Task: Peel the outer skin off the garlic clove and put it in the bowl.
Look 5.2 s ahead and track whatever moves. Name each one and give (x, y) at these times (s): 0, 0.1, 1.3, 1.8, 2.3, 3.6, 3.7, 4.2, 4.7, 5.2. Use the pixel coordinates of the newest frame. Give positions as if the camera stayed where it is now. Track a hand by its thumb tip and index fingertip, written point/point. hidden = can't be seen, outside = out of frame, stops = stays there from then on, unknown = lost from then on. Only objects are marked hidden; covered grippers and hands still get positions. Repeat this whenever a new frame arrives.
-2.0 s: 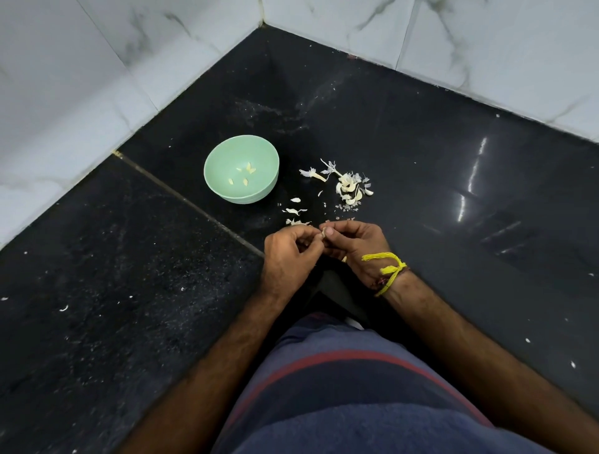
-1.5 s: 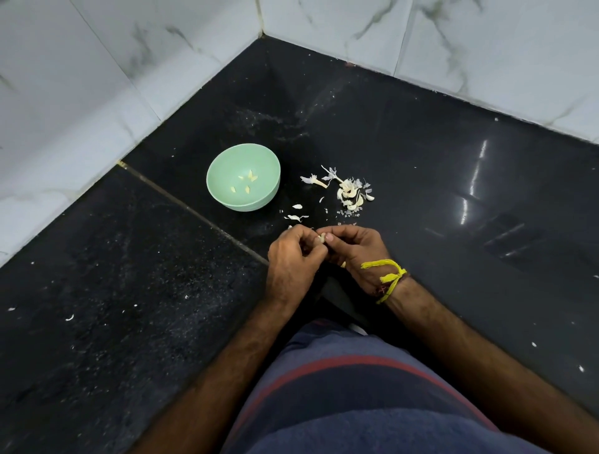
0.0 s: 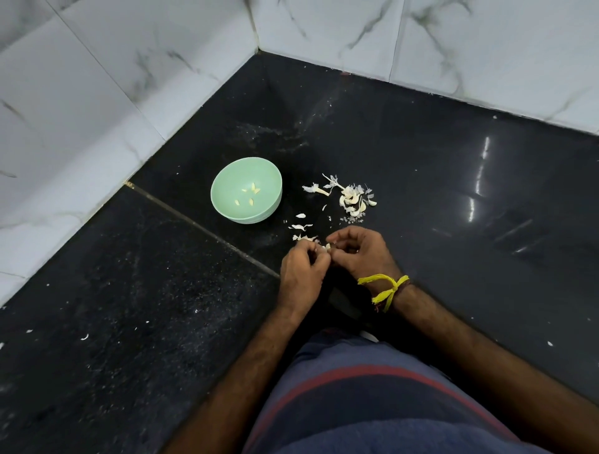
small garlic clove: (327, 247) (327, 247) (307, 205) (250, 209) stops
small garlic clove: hidden hidden hidden hidden hidden hidden (352, 204) (341, 241) (337, 254) (335, 255)
left hand: (322, 250)/(321, 254) (323, 252)/(321, 254) (303, 235)/(300, 244) (305, 238)/(299, 245) (307, 239)/(297, 247) (314, 230)/(311, 241) (315, 232)/(312, 241) (317, 253)/(314, 247) (321, 254)/(319, 256) (320, 254)/(317, 251)
right hand: (328, 252)/(328, 243) (328, 252)/(328, 246) (303, 200)/(306, 205) (257, 169)/(249, 168) (352, 201)/(352, 203) (360, 197)/(363, 196) (354, 204)/(355, 202) (345, 242)/(344, 243) (344, 254)/(342, 252) (341, 253)/(338, 253)

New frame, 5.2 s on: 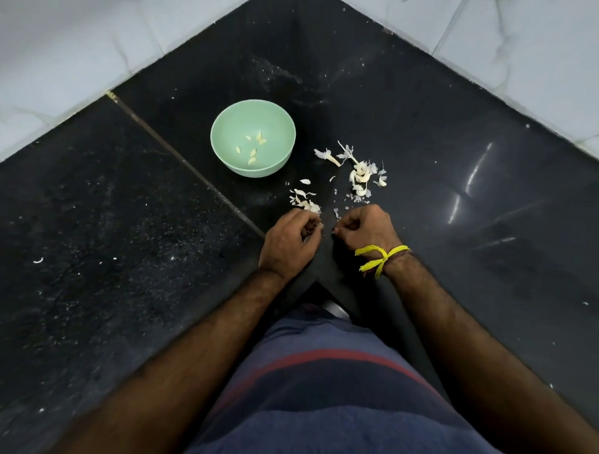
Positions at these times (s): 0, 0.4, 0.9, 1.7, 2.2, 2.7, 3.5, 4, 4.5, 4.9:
small garlic clove: (333, 232) (333, 234) (333, 233) (332, 232) (346, 220) (341, 218) (338, 214) (339, 209) (334, 213) (332, 217)
left hand: (318, 227)/(316, 223) (316, 227)/(315, 225) (317, 227)/(315, 225) (322, 233)/(324, 222) (341, 222)/(340, 215) (333, 218)/(338, 221) (332, 216)/(329, 225) (332, 211)/(334, 203) (325, 219)/(326, 219) (324, 220)/(324, 223)
right hand: (340, 231)/(338, 231) (341, 234)/(338, 234) (337, 230)/(342, 227) (339, 230)/(347, 223) (347, 218)/(345, 225) (345, 210)/(341, 226) (340, 216)/(339, 213) (342, 215)/(336, 210) (333, 221)/(332, 211) (331, 220)/(330, 214)

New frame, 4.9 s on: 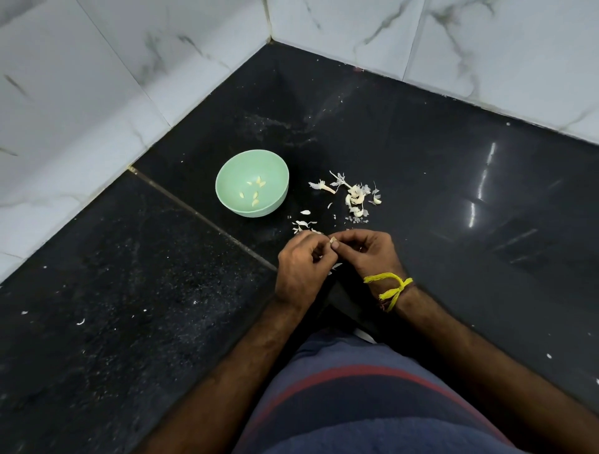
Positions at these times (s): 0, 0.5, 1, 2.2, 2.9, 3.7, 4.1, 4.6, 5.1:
left hand: (325, 245)/(325, 248) (331, 246)/(331, 246) (324, 248)/(326, 248) (333, 244)/(325, 240) (320, 245)/(328, 248) (326, 244)/(325, 242) (326, 243)/(325, 241) (320, 245)/(320, 233) (321, 246)/(320, 228)

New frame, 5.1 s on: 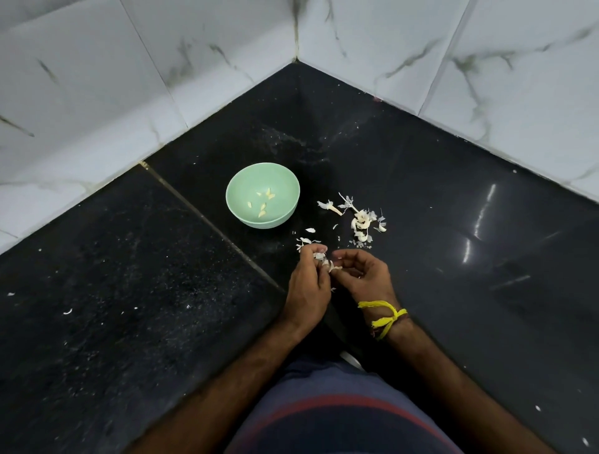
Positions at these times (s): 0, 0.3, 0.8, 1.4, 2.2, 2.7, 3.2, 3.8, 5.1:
small garlic clove: (336, 268) (341, 271) (317, 220) hidden hidden hidden hidden hidden hidden
small garlic clove: (382, 229) (382, 229) (382, 229) (382, 229) (382, 229) (377, 239) (371, 250) (352, 269) (338, 285)
left hand: (323, 267)/(324, 248) (321, 265)/(324, 249) (317, 256)/(315, 255) (312, 262)/(313, 261) (324, 257)/(316, 265) (321, 263)/(318, 265) (325, 253)/(318, 259) (327, 271)/(323, 272) (317, 268)/(319, 263)
right hand: (332, 272)/(333, 258) (338, 276)/(335, 258) (313, 223)/(316, 220) (330, 203)/(316, 192) (394, 236)/(384, 229) (383, 222)/(384, 228) (379, 246)/(375, 250) (354, 262)/(357, 271) (342, 281)/(341, 278)

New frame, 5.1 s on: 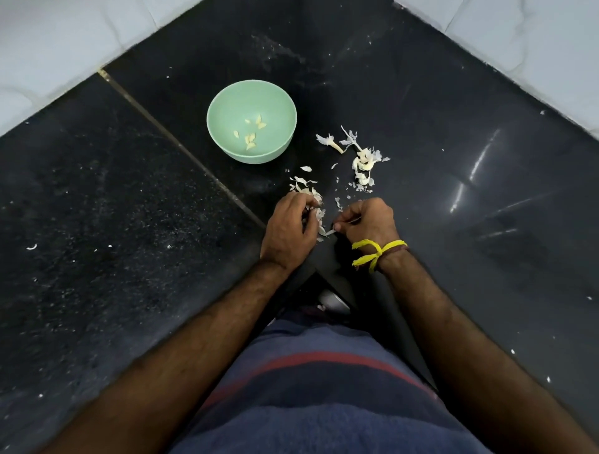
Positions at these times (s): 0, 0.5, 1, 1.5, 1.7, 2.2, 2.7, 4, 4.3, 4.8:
small garlic clove: (332, 230) (333, 229) (342, 219) (344, 216) (343, 220) (339, 218) (334, 209) (333, 207) (337, 211) (337, 214)
left hand: (311, 211)/(314, 206) (311, 211)/(314, 205) (323, 218)/(326, 204) (338, 219)/(339, 215) (335, 221)/(342, 219) (333, 220)/(338, 219) (325, 211)/(327, 211) (326, 211)/(327, 208) (329, 215)/(328, 214) (329, 218)/(326, 219)
right hand: (337, 226)/(336, 224) (343, 224)/(337, 224) (344, 221)/(349, 224) (345, 211)/(346, 223) (342, 211)/(344, 222) (341, 208)/(340, 225) (340, 204)/(340, 205) (334, 212)/(333, 206) (337, 215)/(334, 213) (337, 217)/(334, 216)

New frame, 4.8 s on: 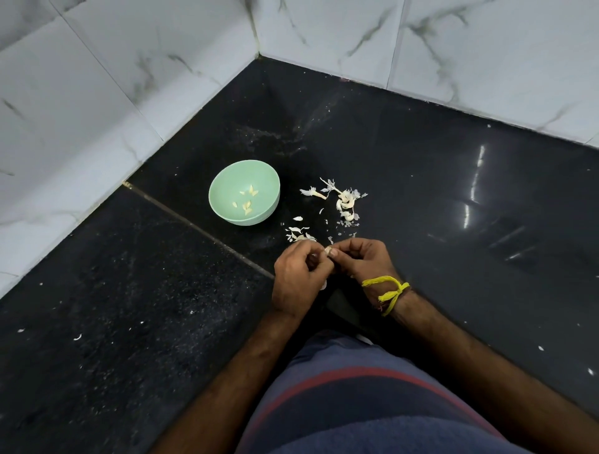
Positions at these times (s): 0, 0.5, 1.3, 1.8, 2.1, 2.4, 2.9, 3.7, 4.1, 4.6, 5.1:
small garlic clove: (328, 250) (326, 250) (328, 248) (326, 248) (325, 249) (325, 248) (320, 245) (327, 250) (333, 238) (322, 214) (255, 202)
left hand: (322, 254)/(320, 256) (326, 252)/(324, 260) (325, 252)/(327, 252) (327, 251)/(333, 256) (326, 251)/(333, 255) (326, 246)/(330, 253) (319, 245)/(322, 255) (315, 249)/(328, 261) (306, 242)/(309, 250) (304, 236)/(304, 247) (314, 241)/(304, 247)
right hand: (328, 252)/(327, 252) (328, 252)/(325, 248) (332, 249)/(327, 247) (328, 250)/(330, 249) (330, 250)/(329, 249) (329, 249)/(326, 248) (325, 245)/(325, 244) (330, 252)/(329, 242) (337, 237)/(334, 232) (326, 213)/(324, 212) (267, 178)/(263, 177)

